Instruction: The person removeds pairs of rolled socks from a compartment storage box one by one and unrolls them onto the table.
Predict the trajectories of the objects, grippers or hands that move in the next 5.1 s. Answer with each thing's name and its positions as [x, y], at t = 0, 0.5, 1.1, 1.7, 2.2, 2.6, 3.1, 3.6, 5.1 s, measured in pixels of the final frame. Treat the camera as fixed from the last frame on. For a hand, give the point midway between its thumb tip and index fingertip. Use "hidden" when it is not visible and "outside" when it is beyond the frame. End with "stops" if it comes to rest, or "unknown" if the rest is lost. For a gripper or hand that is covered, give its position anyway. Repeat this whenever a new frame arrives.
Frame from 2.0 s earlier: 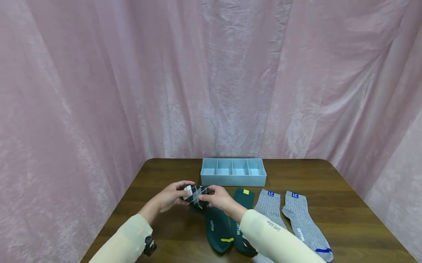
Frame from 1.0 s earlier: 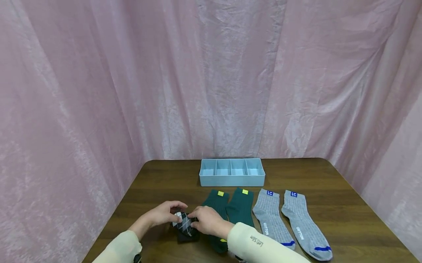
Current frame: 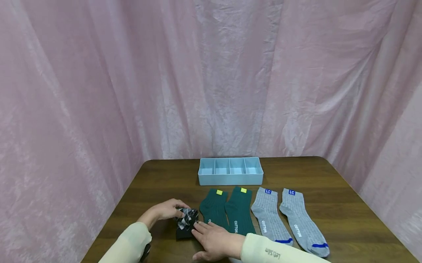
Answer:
black argyle sock: [187, 222] [187, 220] [187, 218] [187, 215] [187, 212] [188, 210] [187, 208] [188, 205] [183, 205]
left hand: [185, 212] [185, 206] [186, 202] [188, 197] [187, 192] [185, 185] [182, 183] [182, 178] [176, 185]

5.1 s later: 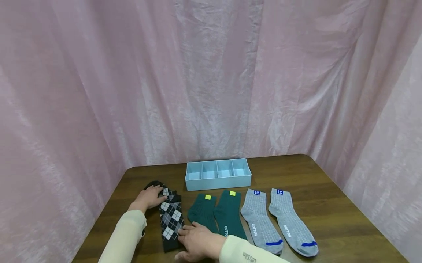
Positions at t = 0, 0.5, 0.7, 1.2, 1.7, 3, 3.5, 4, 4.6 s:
black argyle sock: [171, 213] [161, 212] [158, 212] [156, 212] [153, 207] [154, 225] [158, 226] [168, 227] [177, 223]
left hand: [163, 192] [144, 201] [137, 205] [136, 208] [130, 213] [145, 230] [159, 225] [172, 222] [179, 222]
right hand: [175, 247] [174, 234] [173, 231] [168, 237] [174, 221] [173, 220] [176, 218] [185, 213] unknown

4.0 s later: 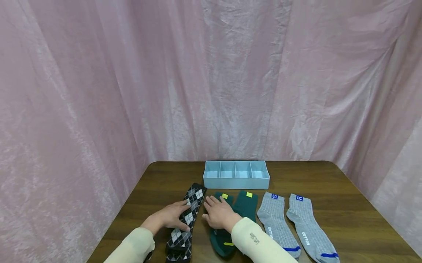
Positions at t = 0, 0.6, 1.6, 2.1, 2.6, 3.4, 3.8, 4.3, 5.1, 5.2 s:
black argyle sock: [185, 221] [194, 218] [193, 215] [193, 215] [193, 215] [172, 220] stops
black argyle sock: hidden [200, 254] [193, 223] stops
left hand: [189, 216] [196, 217] [180, 211] [181, 214] [180, 213] [159, 213] [175, 214] [171, 220] [174, 225] [173, 227]

